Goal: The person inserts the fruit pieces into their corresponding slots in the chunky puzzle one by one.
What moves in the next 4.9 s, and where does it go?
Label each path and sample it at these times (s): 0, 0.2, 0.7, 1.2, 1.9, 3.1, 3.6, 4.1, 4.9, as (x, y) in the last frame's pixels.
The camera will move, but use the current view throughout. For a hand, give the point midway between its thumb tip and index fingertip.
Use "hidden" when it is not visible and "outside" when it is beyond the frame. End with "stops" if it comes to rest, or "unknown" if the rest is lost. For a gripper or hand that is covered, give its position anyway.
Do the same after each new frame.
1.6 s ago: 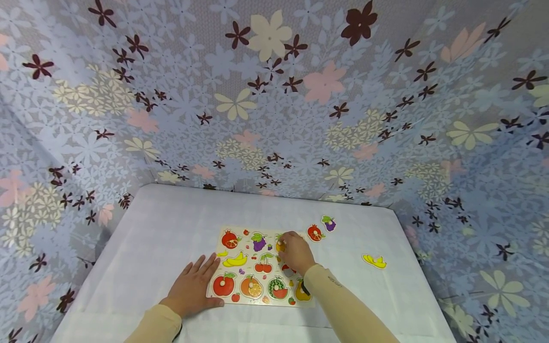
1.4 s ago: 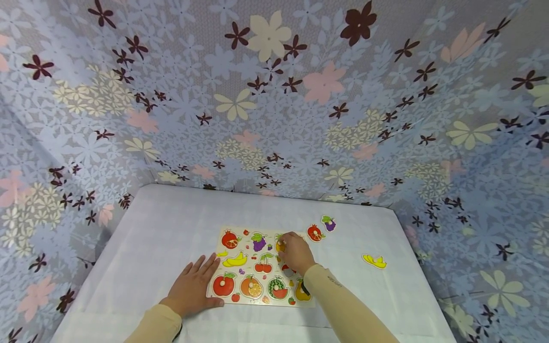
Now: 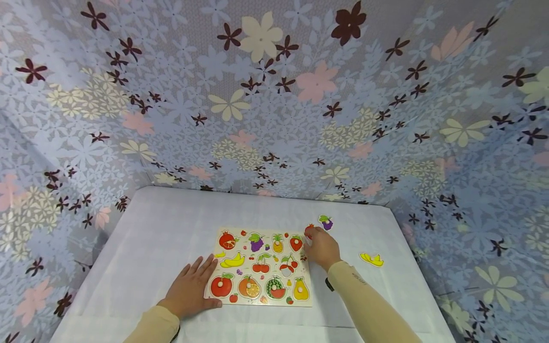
red pomegranate puzzle piece: (311, 228) (311, 228) (311, 232) (310, 233) (314, 239) (317, 240) (316, 240) (305, 235) (279, 232)
right hand: (311, 239) (319, 239) (319, 234) (318, 236) (320, 241) (322, 242) (321, 242) (311, 237) (285, 234)

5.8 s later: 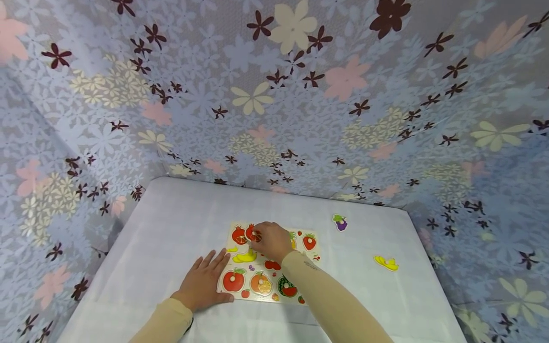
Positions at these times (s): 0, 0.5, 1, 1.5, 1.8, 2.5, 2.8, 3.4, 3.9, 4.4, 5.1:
red pomegranate puzzle piece: (253, 233) (240, 235) stops
right hand: (258, 236) (249, 236) (247, 236) (246, 236) (246, 236) (247, 234) (255, 235) (285, 238) (322, 248) (372, 259) (389, 264)

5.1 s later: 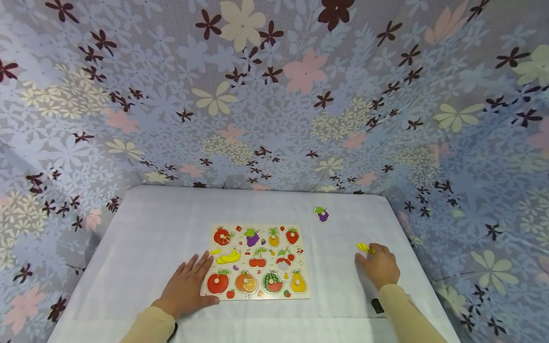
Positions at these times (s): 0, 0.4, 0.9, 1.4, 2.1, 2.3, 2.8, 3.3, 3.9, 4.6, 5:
yellow banana puzzle piece: (366, 249) (364, 248) (363, 249) (362, 249) (361, 250) (361, 250) (353, 245) (341, 242) (310, 234) (260, 238) (244, 244)
right hand: (369, 250) (369, 250) (369, 250) (366, 251) (367, 252) (367, 251) (357, 246) (345, 242) (315, 236) (266, 240) (250, 245)

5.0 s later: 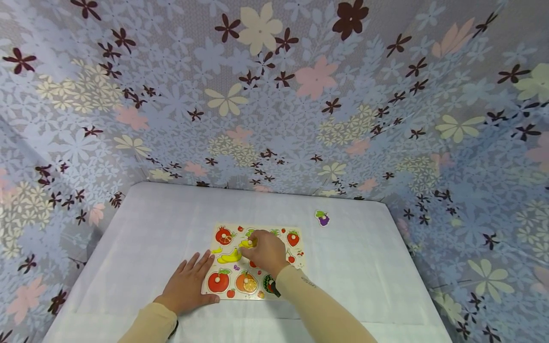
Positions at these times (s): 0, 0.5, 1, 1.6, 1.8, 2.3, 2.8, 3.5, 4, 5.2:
yellow banana puzzle piece: (247, 244) (233, 251) (227, 256) stops
right hand: (252, 246) (239, 253) (234, 256) (237, 256) (238, 255) (239, 255) (240, 255) (256, 249) (282, 242) (329, 234)

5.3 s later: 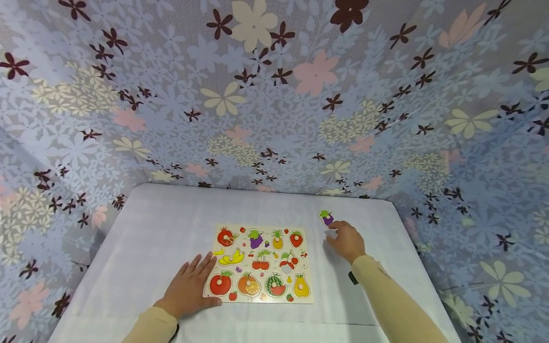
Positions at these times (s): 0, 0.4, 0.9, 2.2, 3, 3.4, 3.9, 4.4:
purple grape puzzle piece: (327, 218) (327, 218) (327, 218) (324, 219) (315, 223) (301, 227) (269, 233) (257, 236)
right hand: (334, 232) (335, 225) (332, 221) (331, 223) (321, 225) (306, 228) (276, 234) (264, 238)

